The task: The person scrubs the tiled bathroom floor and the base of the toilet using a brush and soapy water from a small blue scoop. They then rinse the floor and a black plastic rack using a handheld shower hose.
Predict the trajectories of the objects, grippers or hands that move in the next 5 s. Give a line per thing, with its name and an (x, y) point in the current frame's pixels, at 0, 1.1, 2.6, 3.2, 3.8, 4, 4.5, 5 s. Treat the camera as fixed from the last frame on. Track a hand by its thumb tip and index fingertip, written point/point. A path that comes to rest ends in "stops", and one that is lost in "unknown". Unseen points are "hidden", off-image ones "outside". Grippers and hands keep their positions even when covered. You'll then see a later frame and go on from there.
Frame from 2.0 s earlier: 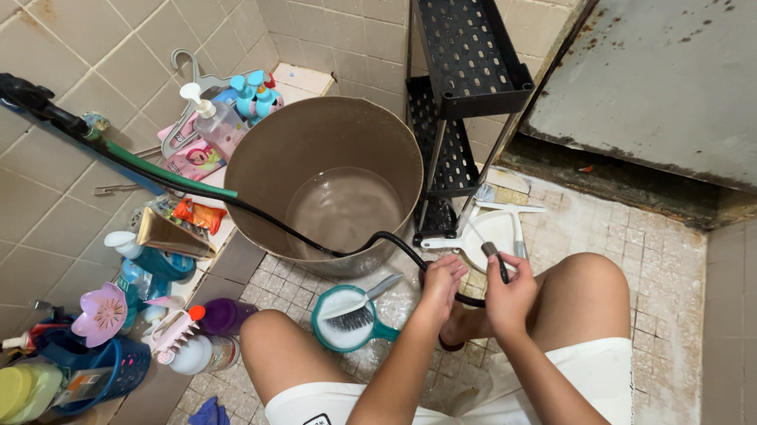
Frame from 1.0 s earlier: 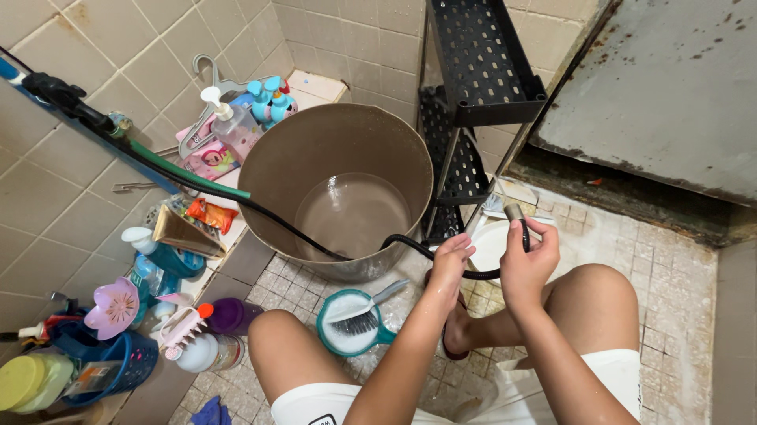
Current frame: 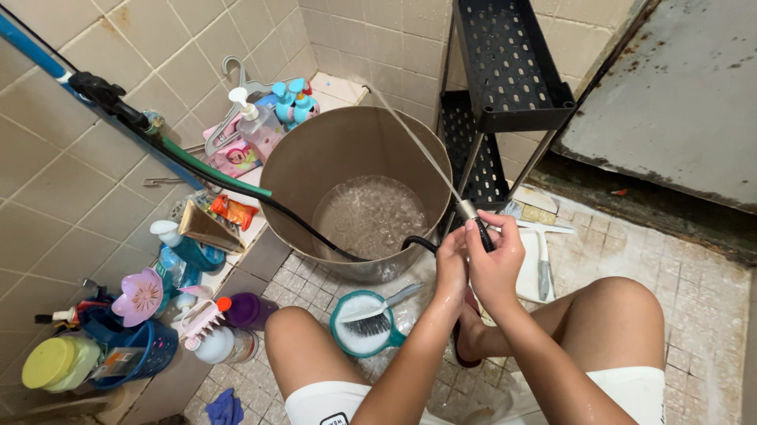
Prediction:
black shower hose with spray nozzle: (475, 224) (461, 222) (535, 279) (534, 292) (608, 239) (645, 137) (587, 79) (360, 213)
left hand: (466, 239)/(471, 229) (462, 233)/(473, 235) (479, 251)/(474, 235) (479, 253)/(475, 238) (466, 237)/(463, 221) (463, 239)/(460, 221) (432, 236)/(429, 220) (327, 272)/(321, 256)
right hand: (470, 224)/(480, 216) (457, 221)/(466, 212) (530, 278)/(537, 279) (528, 285)/(533, 289) (583, 220)/(597, 221) (619, 125)/(633, 121) (578, 64)/(594, 61) (365, 204)/(373, 201)

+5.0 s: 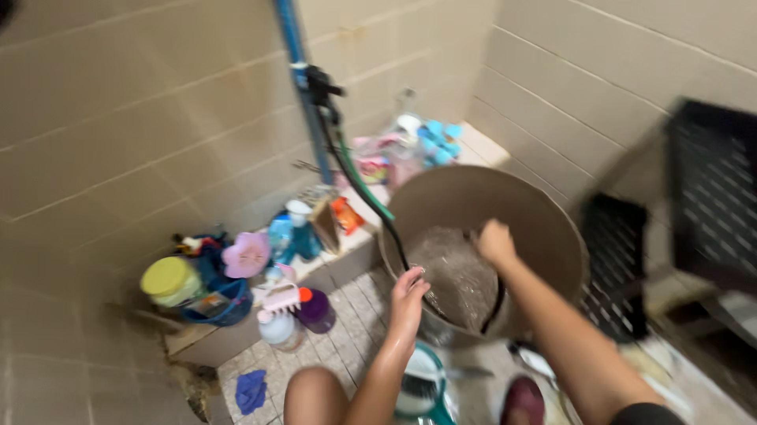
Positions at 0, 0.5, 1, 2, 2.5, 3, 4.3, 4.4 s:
black shower hose with spray nozzle: (478, 240) (488, 264) stops
pink flower-shaped soap dish: (247, 254) (247, 254) (247, 254) (247, 254) (247, 254) (247, 254) (446, 264) (489, 262)
left hand: (424, 285)/(421, 269) (350, 302)/(337, 288) (326, 305)/(315, 288) (310, 307)/(304, 283) (302, 303)/(295, 285) (298, 298)/(295, 285) (397, 265)/(403, 251) (456, 273)/(463, 258)
right hand: (470, 235)/(477, 234) (359, 72)/(371, 65) (332, 100)/(341, 90) (368, 81)/(385, 89) (361, 99)/(383, 86) (345, 91)/(370, 83) (475, 295)/(469, 300) (505, 299)/(500, 299)

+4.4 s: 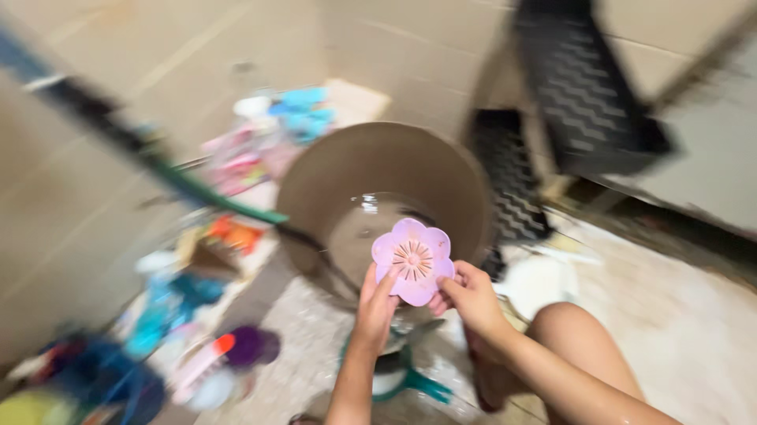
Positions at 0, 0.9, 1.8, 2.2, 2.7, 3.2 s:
pink flower-shaped soap dish: (412, 261) (519, 252) (505, 251) (502, 255) (484, 258) (482, 266)
black three-tier plastic rack: (550, 148) (602, 148) outside (755, 245) (708, 227) (727, 223)
left hand: (384, 271)/(386, 251) (464, 254)/(469, 245) (448, 252)/(454, 242) (442, 254)/(448, 242) (430, 257)/(435, 244) (431, 264)/(436, 252)
right hand: (438, 277)/(433, 278) (588, 180)/(588, 204) outside (705, 300)/(692, 306) (681, 274)/(672, 278) (719, 220)/(714, 233)

